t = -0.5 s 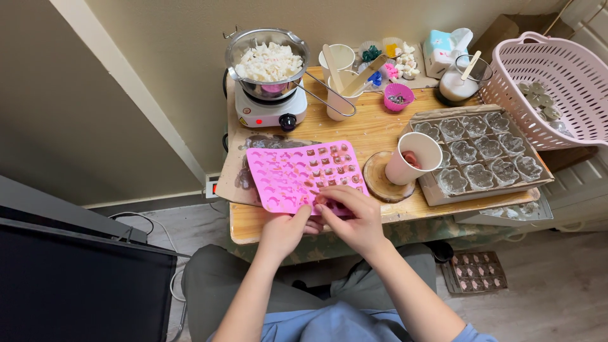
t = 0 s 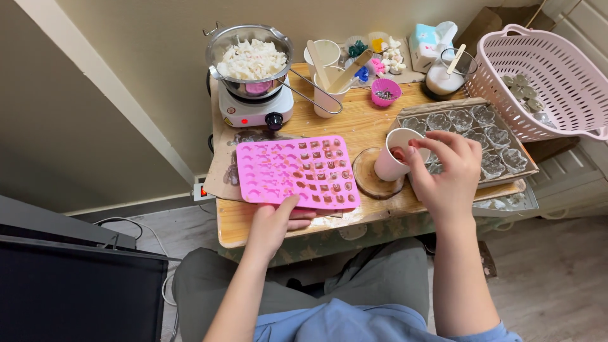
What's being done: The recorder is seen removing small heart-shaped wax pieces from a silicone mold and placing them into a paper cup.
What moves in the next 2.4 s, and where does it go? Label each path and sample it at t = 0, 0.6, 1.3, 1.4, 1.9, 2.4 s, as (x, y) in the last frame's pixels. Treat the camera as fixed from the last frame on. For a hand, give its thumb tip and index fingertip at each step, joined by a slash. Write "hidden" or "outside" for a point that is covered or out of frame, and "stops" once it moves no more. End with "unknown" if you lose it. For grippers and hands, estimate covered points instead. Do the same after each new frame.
small reddish-brown wax piece: (315, 198) (315, 198) (313, 196) (313, 196) (317, 197) (334, 192)
left hand: (295, 196)/(304, 196) (306, 201)/(306, 189) stops
right hand: (411, 148)/(418, 143) (316, 211)/(318, 186) (316, 207)/(318, 189) (316, 206)/(318, 189) (316, 203)/(319, 187) (337, 190)/(340, 180)

